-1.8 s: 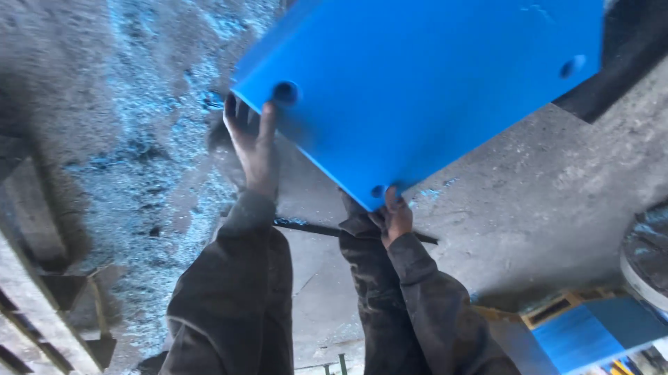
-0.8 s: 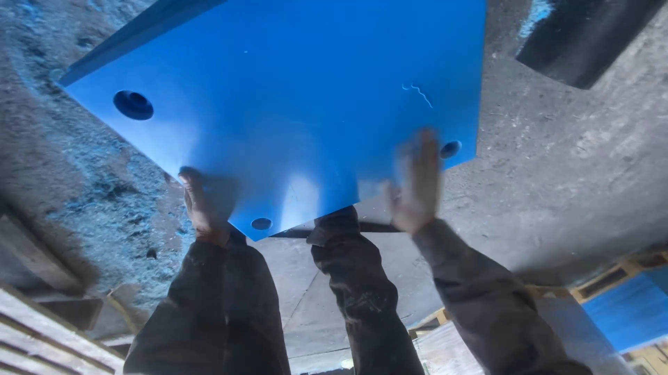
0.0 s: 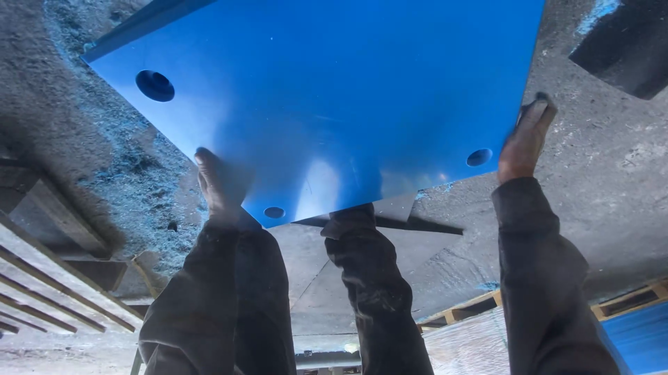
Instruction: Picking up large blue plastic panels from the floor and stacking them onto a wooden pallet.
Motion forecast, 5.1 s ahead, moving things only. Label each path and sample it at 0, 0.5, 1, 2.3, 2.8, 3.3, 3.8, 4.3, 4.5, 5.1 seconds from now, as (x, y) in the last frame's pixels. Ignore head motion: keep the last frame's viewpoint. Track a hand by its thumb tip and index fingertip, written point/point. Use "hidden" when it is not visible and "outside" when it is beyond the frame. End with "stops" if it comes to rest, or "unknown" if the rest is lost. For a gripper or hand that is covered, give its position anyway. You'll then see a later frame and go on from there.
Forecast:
large blue plastic panels: (324, 89) (344, 85) (382, 197) (377, 247) outside outside outside outside outside outside
left hand: (200, 159)/(232, 160) (201, 133)/(216, 147) (206, 235)/(224, 208) (190, 306)/(222, 271) outside outside outside outside outside outside
right hand: (546, 104)/(535, 95) (508, 151)/(516, 131) (609, 235)/(568, 235) (663, 177)/(642, 147) unknown

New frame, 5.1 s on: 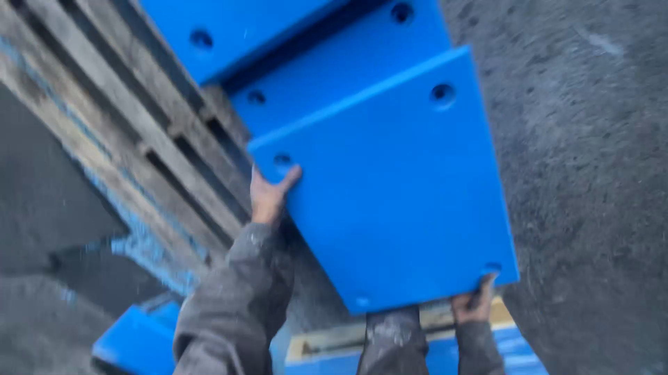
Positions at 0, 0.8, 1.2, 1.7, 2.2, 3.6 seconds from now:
large blue plastic panels: (391, 193) (391, 132) (381, 117) (351, 90) (338, 76) (330, 88)
left hand: (296, 151)/(265, 136) (274, 111)/(275, 113) (260, 94)/(268, 100) (233, 70)/(245, 76) (242, 128)/(272, 110) (257, 302)/(258, 294)
right hand: (488, 242)/(477, 226) (550, 205)/(529, 200) (555, 204)/(539, 197) (552, 181)/(533, 173) (550, 72)/(532, 73) (349, 178)/(351, 148)

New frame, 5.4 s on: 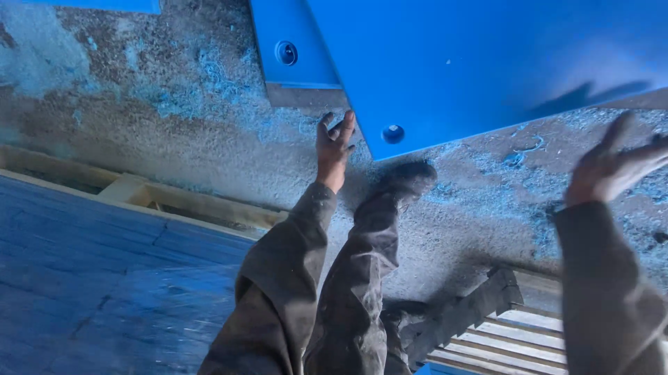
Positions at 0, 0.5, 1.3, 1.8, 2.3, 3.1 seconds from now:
large blue plastic panels: (491, 52) (491, 52) (452, 7) (416, 16) (411, 45) (416, 44)
left hand: (347, 121)/(331, 116) (297, 65)/(289, 56) (278, 25)/(244, 22) (265, 61)/(260, 62) (241, 115)/(261, 112) (245, 99)/(259, 97)

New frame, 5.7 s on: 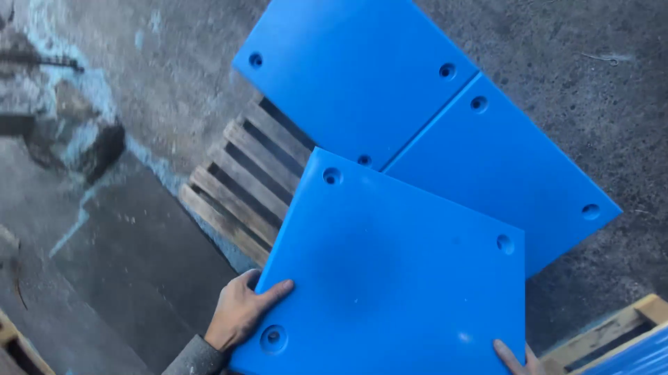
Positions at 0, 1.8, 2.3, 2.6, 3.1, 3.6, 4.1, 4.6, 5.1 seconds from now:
large blue plastic panels: (391, 286) hidden (343, 81) (340, 89) (390, 97) (390, 97) hidden hidden hidden

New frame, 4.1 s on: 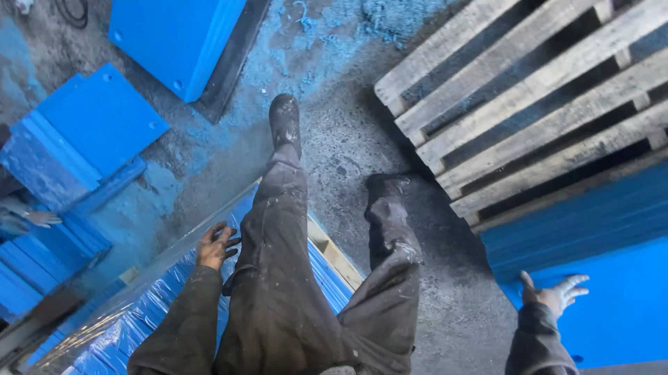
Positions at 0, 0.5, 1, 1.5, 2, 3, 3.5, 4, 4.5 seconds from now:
large blue plastic panels: (167, 36) (167, 36) (170, 23) (166, 24) (177, 29) (195, 34) (195, 35) (200, 35) (207, 41)
left hand: (227, 228)/(225, 223) (214, 190)/(213, 189) (204, 143)/(207, 144) (196, 116)/(198, 120) (187, 89)/(184, 90) (201, 113)/(202, 116) (180, 87)/(194, 95) (188, 99)/(200, 106) (175, 95)/(194, 103)
right hand: (518, 274)/(592, 278) (411, 123)/(425, 113) (202, 4)/outside outside outside outside outside (234, 14)/(242, 9) (236, 14)/(258, 23)

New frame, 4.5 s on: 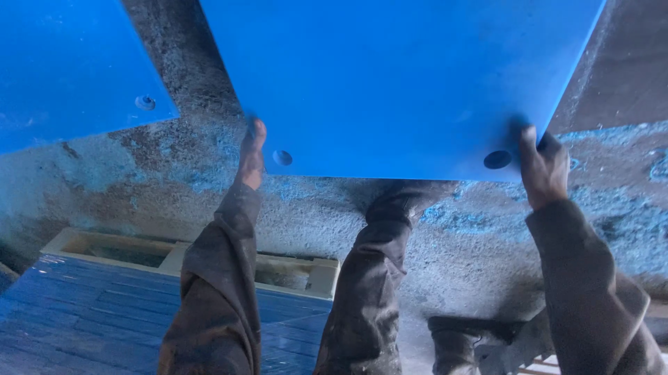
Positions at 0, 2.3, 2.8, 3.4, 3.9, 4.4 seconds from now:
large blue plastic panels: (397, 68) outside outside outside outside outside
right hand: (529, 127)/(525, 142) outside outside outside outside outside

